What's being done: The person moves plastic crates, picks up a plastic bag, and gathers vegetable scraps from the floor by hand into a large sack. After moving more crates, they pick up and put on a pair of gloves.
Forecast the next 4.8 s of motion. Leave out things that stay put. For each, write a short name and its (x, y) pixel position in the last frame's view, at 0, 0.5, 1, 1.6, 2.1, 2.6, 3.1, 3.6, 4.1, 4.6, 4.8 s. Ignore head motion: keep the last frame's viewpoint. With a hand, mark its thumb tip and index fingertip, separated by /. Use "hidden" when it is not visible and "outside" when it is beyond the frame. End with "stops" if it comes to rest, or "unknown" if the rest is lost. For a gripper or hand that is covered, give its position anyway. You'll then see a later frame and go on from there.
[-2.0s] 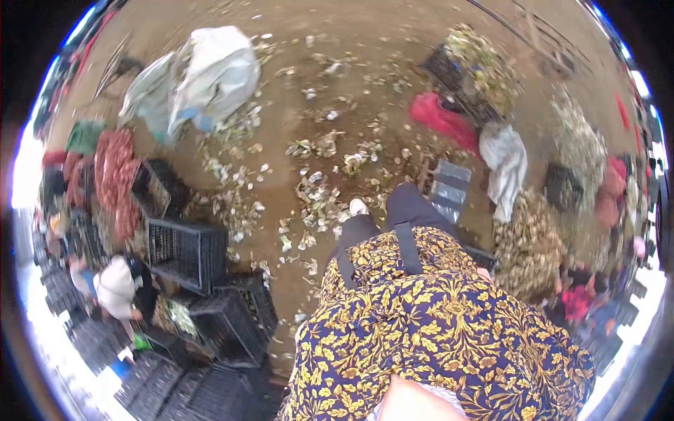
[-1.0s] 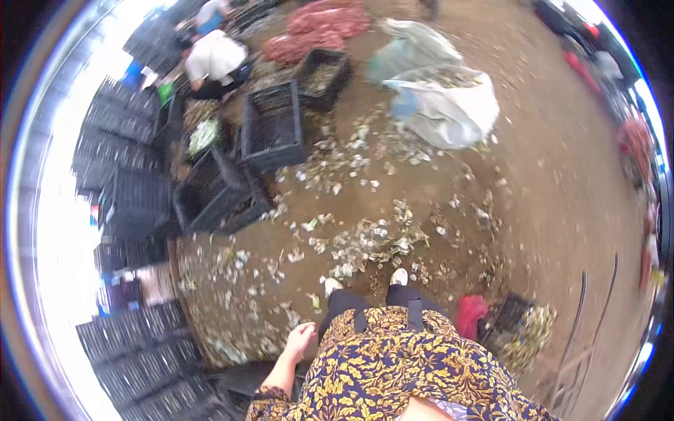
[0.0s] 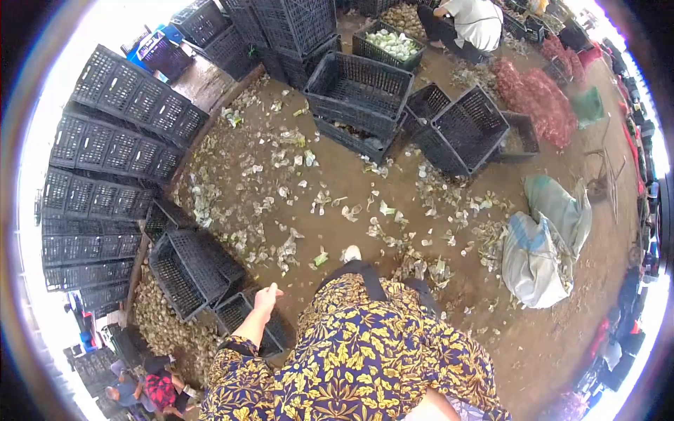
empty black plastic crate: (358, 92) (358, 92) (358, 92) (366, 97) (379, 88) (364, 95) (361, 96) (389, 87) (393, 80) (368, 97) (344, 97)
left hand: (277, 286)/(282, 294) (296, 299)/(292, 299) (343, 273)/(343, 281) (326, 229)/(330, 237) (306, 203)/(309, 211) (305, 196)/(308, 203) (305, 186)/(308, 193) (334, 167)/(336, 172) (356, 142)/(358, 147) (368, 110)/(356, 115) (362, 107)/(348, 114)
right hand: (460, 347)/(459, 352) (468, 256)/(466, 262) (399, 116)/(410, 120) (397, 107)/(398, 107) (405, 107)/(405, 106) (387, 111)/(389, 111) (386, 106)/(387, 107) (417, 100)/(416, 101) (411, 90)/(410, 94) (409, 108)/(409, 110) (388, 110)/(388, 111)

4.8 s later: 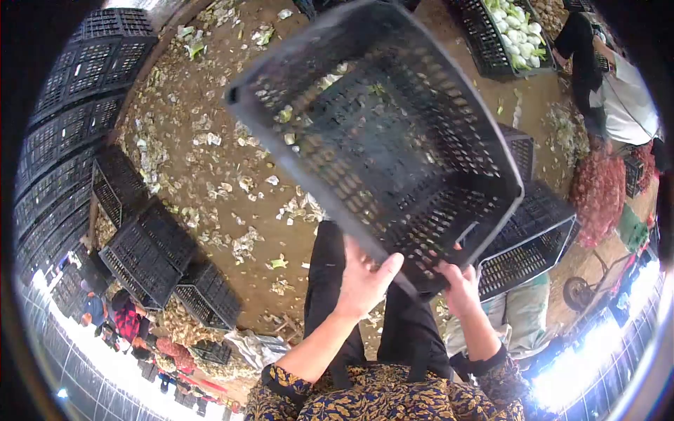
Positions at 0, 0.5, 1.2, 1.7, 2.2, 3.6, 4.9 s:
empty black plastic crate: (377, 145) (258, 167) (281, 159) stops
gray work glove with orange trim: hidden hidden (392, 175) (391, 176) (407, 183) (389, 197) (387, 206)
small translucent plastic bag: (395, 171) (395, 171) (391, 174) (390, 181) (403, 208) (390, 170) (390, 170)
left hand: (395, 258)/(362, 227) (241, 234)/(253, 223) (283, 217)/(297, 209) (400, 183)/(378, 179) (397, 187)/(397, 180) (371, 191)/(382, 187) (379, 219)/(377, 211)
right hand: (443, 265)/(445, 244) (391, 201)/(396, 194) (397, 180)/(404, 175) (402, 203)/(401, 195) (413, 185)/(419, 181) (405, 200)/(401, 200) (381, 229)/(389, 220)

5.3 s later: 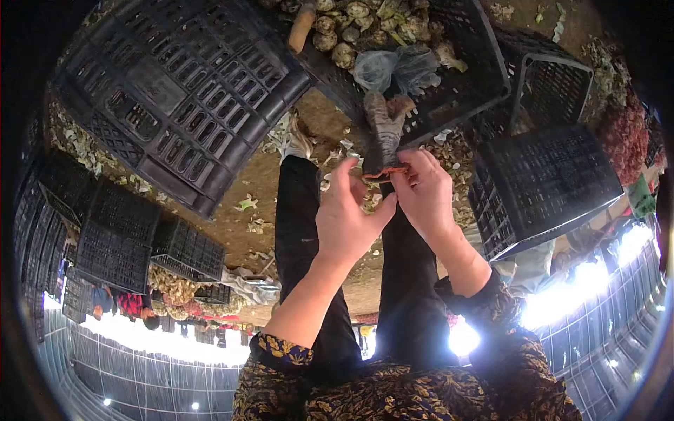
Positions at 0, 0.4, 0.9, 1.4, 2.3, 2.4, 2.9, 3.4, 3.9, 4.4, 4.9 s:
gray work glove with orange trim: (386, 135) (375, 144) (399, 152) (422, 164) (414, 167) (410, 166) (413, 163) (413, 159) (408, 154) (393, 155) (423, 152)
left hand: (381, 195)/(360, 169) (379, 185)/(369, 182) (394, 198)/(388, 196) (431, 216)/(422, 219) (425, 198)/(422, 192) (431, 197)/(430, 191) (428, 211)/(427, 200) (414, 222)/(408, 215) (419, 192)/(416, 185) (434, 175)/(436, 166) (407, 182)/(399, 164)
right hand: (399, 172)/(402, 156) (401, 195)/(399, 181) (412, 155)/(406, 150) (437, 160)/(423, 153) (437, 163)/(416, 157) (429, 173)/(412, 176) (424, 147)/(402, 142) (424, 126)/(404, 115) (402, 148)/(391, 142) (416, 137)/(396, 140) (447, 114)/(399, 110)

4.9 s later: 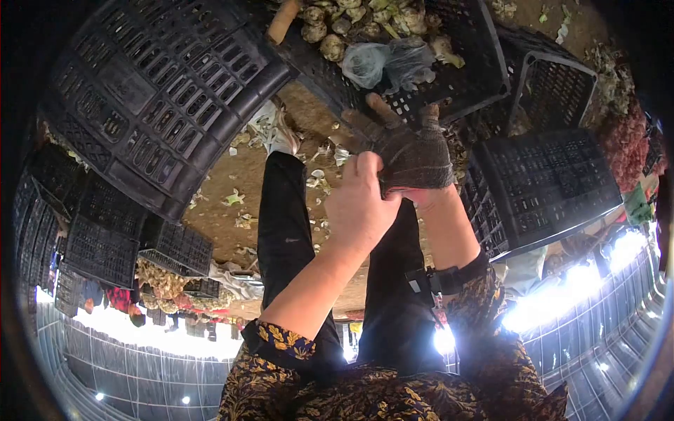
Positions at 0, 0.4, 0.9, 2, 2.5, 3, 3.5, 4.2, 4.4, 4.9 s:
gray work glove with orange trim: (409, 151) (409, 168) (403, 146) (448, 122) (450, 126) (511, 162) (516, 209) (510, 398) outside outside
gray work glove with orange trim: (409, 62) (409, 62) (409, 62) (392, 77) (396, 105) (492, 88) (490, 132) outside outside outside
small translucent plastic bag: (409, 63) (409, 63) (409, 63) (395, 81) (382, 114) (375, 116) (387, 69) stops
left hand: (390, 183)/(381, 163) (408, 221)/(391, 223) (419, 221)/(403, 230) (396, 105)/(380, 108) (381, 117)/(376, 106) (357, 94)/(367, 97) (467, 134)/(450, 104) (378, 412)/(412, 391) outside outside
right hand: (437, 109)/(383, 104) (435, 113)/(385, 103) (411, 94)/(371, 104) (419, 109)/(421, 99) (413, 114)/(413, 82) (509, 121)/(498, 100) (490, 171)/(486, 162) (518, 386)/(489, 383) outside outside

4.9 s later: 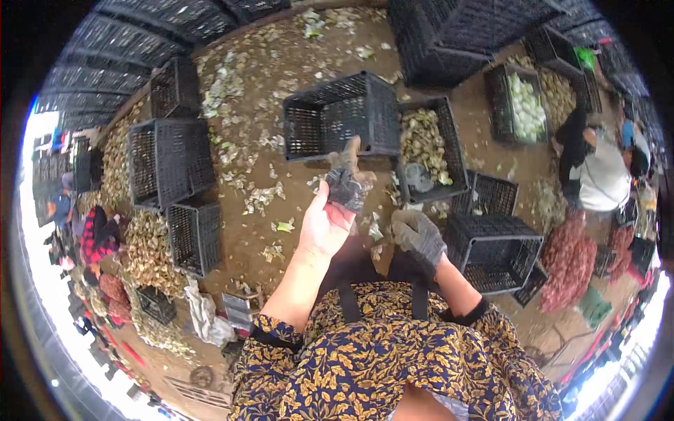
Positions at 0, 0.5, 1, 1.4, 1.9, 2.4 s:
gray work glove with orange trim: (418, 237) (354, 273) (331, 315) (345, 313) (328, 333) (338, 317)
gray work glove with orange trim: (347, 179) (298, 247) (300, 281) (303, 289) (317, 292) (298, 273)
left hand: (318, 181)/(340, 173) (296, 252)/(297, 243) (308, 277)/(316, 270) (313, 290)/(314, 271) (319, 279)/(328, 266) (312, 274)/(315, 263)
right hand: (392, 228)/(394, 221) (327, 268)/(332, 260) (296, 319)/(303, 303) (309, 315)/(316, 294) (299, 336)/(308, 317) (311, 321)/(316, 298)

